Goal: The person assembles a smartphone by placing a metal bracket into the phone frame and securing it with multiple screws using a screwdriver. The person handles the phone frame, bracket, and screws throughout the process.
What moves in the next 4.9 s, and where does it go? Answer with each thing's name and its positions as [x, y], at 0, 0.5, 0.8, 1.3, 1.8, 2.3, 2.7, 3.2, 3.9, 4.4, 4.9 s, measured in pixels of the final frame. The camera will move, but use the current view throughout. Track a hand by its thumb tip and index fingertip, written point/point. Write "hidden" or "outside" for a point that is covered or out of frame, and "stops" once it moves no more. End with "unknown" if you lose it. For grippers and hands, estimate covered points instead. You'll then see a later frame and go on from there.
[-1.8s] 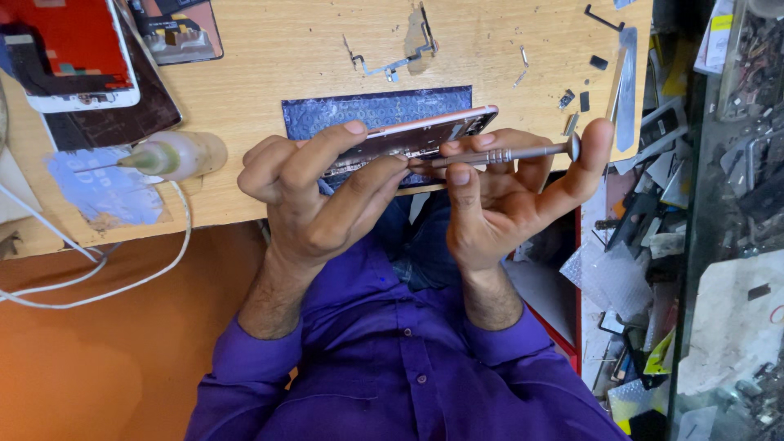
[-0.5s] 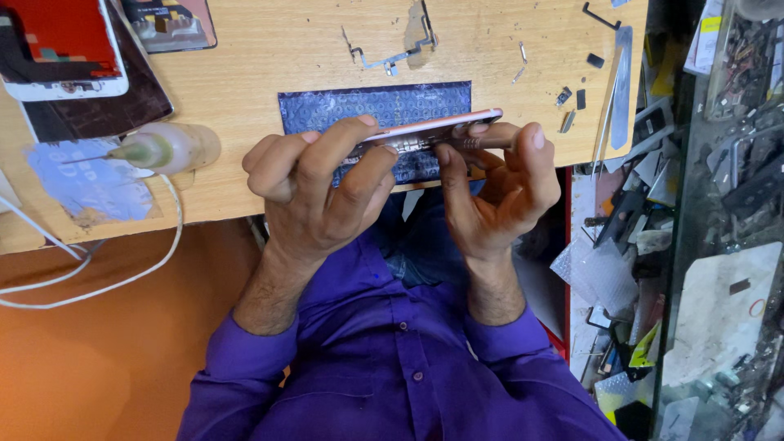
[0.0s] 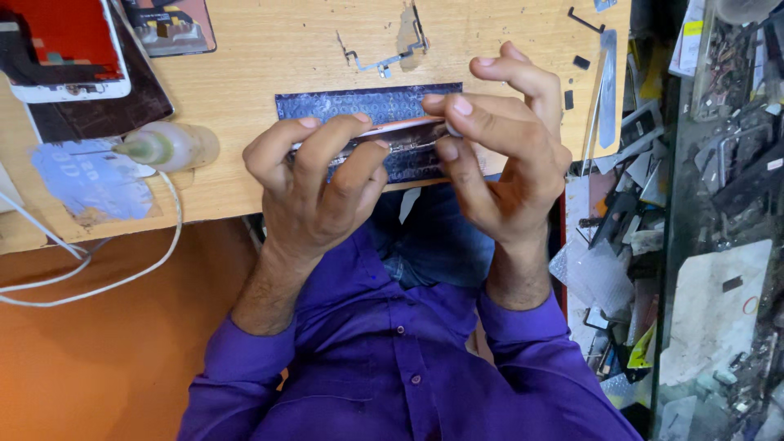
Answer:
rose gold phone frame: [392, 136] [385, 147] [384, 147] [384, 146] [375, 145] [377, 150] [386, 151] [391, 155] [397, 158] [390, 148] [383, 139]
silver precision screwdriver: [443, 135] [426, 136] [423, 140] [441, 136] [433, 141] [504, 204] [541, 237] [630, 39] [620, 13] [655, 99] [466, 143]
left hand: [353, 154]/[377, 146] [353, 158]/[340, 131] [351, 156]/[344, 131] [349, 153]/[340, 131] [341, 161]/[340, 128] [337, 162]/[334, 134] [333, 160]/[327, 144] [336, 173]/[330, 147] [354, 190]/[358, 159] [370, 181]/[363, 172] [374, 176]/[364, 160]
right hand: [436, 126]/[459, 107] [414, 141]/[439, 118] [420, 142]/[438, 128] [420, 134]/[455, 115] [418, 138]/[449, 119] [418, 158]/[458, 149] [523, 211]/[555, 212] [579, 59]/[730, 19] [577, 22]/outside [591, 99]/[765, 94] [427, 149]/[561, 107]

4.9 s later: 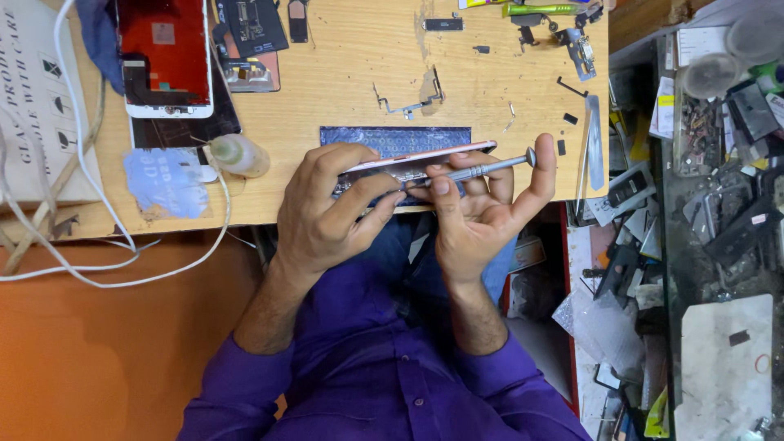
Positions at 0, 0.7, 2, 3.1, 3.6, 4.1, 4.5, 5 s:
left hand: [397, 196]/[391, 179] [398, 195]/[388, 181] [372, 175]/[384, 150] [395, 179]/[383, 152] [393, 179]/[383, 154] [392, 179]/[383, 154] [392, 179]/[381, 153] [395, 188]/[398, 167]
right hand: [441, 176]/[547, 145] [438, 178]/[540, 151] [430, 176]/[503, 154] [430, 174]/[508, 149] [429, 177]/[504, 157] [431, 179]/[506, 160] [434, 178]/[512, 158] [452, 176]/[546, 162]

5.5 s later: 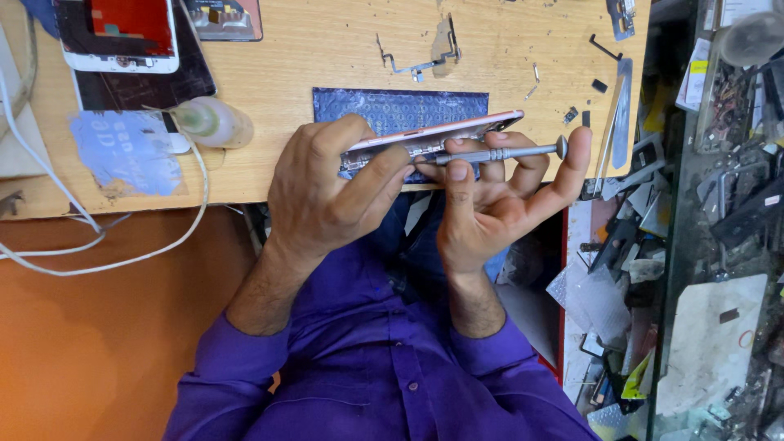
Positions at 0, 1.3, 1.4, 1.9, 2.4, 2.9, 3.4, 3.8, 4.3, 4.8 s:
rose gold phone frame: [424, 138] [426, 139] [427, 140] [428, 139] [422, 140] [403, 145] [402, 145] [395, 146] [399, 147] [416, 142]
silver precision screwdriver: [494, 156] [488, 149] [487, 150] [480, 149] [452, 149] [426, 149] [436, 143] [454, 135] [562, 112] [655, 91]
left hand: [407, 169]/[401, 150] [393, 175]/[404, 156] [394, 175]/[404, 156] [388, 178]/[403, 154] [387, 176]/[397, 159] [384, 173]/[396, 159] [382, 176]/[391, 161] stops
right hand: [464, 162]/[582, 150] [455, 155]/[557, 145] [453, 156]/[552, 147] [449, 156]/[542, 140] [454, 148]/[484, 144] [419, 144]/[439, 135] [423, 130]/[450, 119] [425, 133]/[467, 116] [423, 150]/[465, 136] [647, 83]/[748, 62]

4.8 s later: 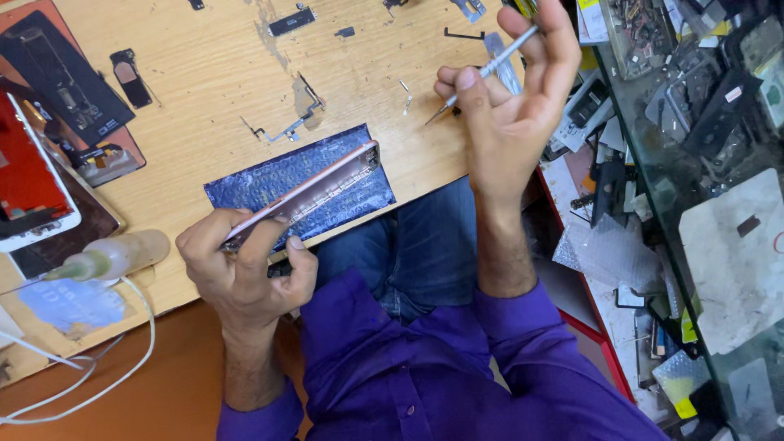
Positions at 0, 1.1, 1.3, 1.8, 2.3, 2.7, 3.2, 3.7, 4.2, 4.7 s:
silver precision screwdriver: [485, 71] [433, 21] [438, 27] [438, 132] [368, 176] [365, 177] [367, 181] [371, 186] [336, 195] [337, 194]
left hand: [294, 237]/[278, 222] [294, 234]/[284, 223] [296, 234]/[283, 223] [301, 225]/[281, 221] [309, 224]/[282, 215] [301, 223]/[284, 215] [302, 225]/[286, 217] [305, 225]/[283, 216] [266, 238]/[252, 201] [269, 239]/[253, 200]
right hand: [472, 68]/[549, 14] [414, 40]/outside [418, 41]/outside [406, 150]/[524, 84] [340, 192]/[426, 141] [341, 190]/[424, 146] [342, 193]/[421, 156] [346, 198]/[433, 163] [323, 205]/[365, 182] [322, 203]/[365, 184]

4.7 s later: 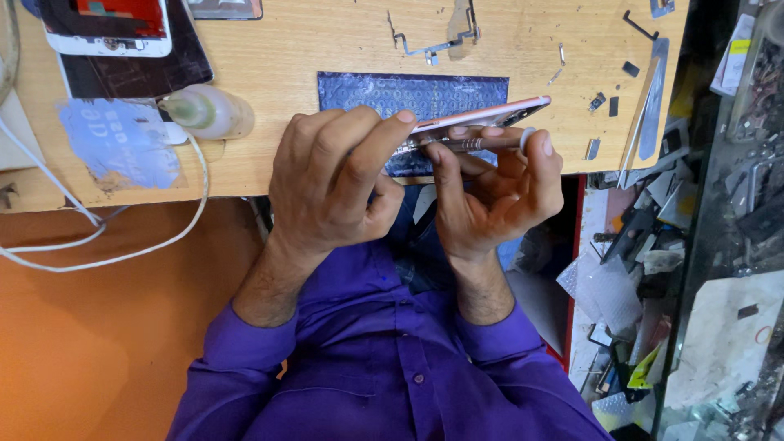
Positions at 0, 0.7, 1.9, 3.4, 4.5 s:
rose gold phone frame: [446, 129] [445, 127] [444, 133] [441, 129] [417, 141]
silver precision screwdriver: [478, 143] [528, 143] [520, 154] [458, 143] [436, 142]
left hand: [369, 161]/[404, 111] [417, 164]/[413, 143] [415, 166]/[416, 147] [379, 171]/[403, 119] [382, 165]/[372, 128]
right hand: [437, 145]/[542, 146] [491, 146]/[624, 129] [469, 158]/[607, 153] [437, 140]/[483, 136] [405, 134]/[447, 119]

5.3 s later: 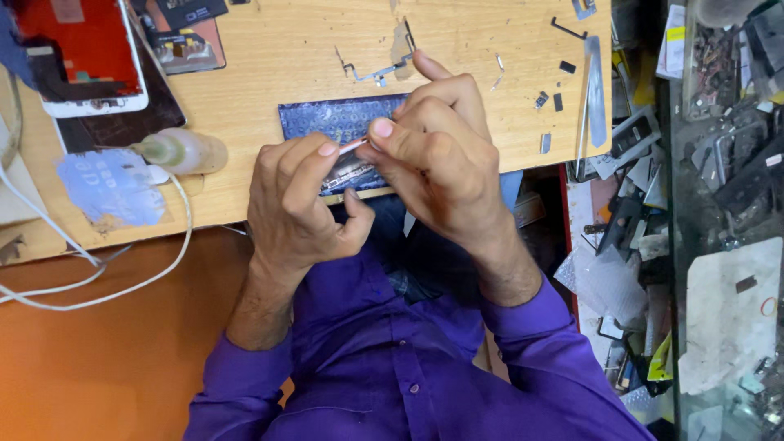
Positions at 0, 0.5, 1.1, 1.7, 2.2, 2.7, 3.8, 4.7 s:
rose gold phone frame: [363, 159] [381, 150] [354, 161] [379, 114] [372, 119] [372, 132] [378, 129] [387, 133]
silver precision screwdriver: [473, 134] [539, 123] [446, 222] [540, 65] [487, 134] [420, 190] [456, 157] [448, 160]
left hand: [349, 183]/[325, 151] [336, 172]/[316, 148] [361, 193]/[293, 143] [347, 140]/[362, 99] [345, 162]/[352, 155] [368, 186]/[359, 161] [344, 164]/[358, 146] [335, 155]/[336, 131]
right hand: [350, 155]/[372, 128] [480, 147]/[485, 121] [417, 205]/[422, 190] [490, 95]/[503, 88] [437, 157]/[443, 158] [371, 172]/[376, 166] [398, 152]/[398, 143] [421, 170]/[419, 153]

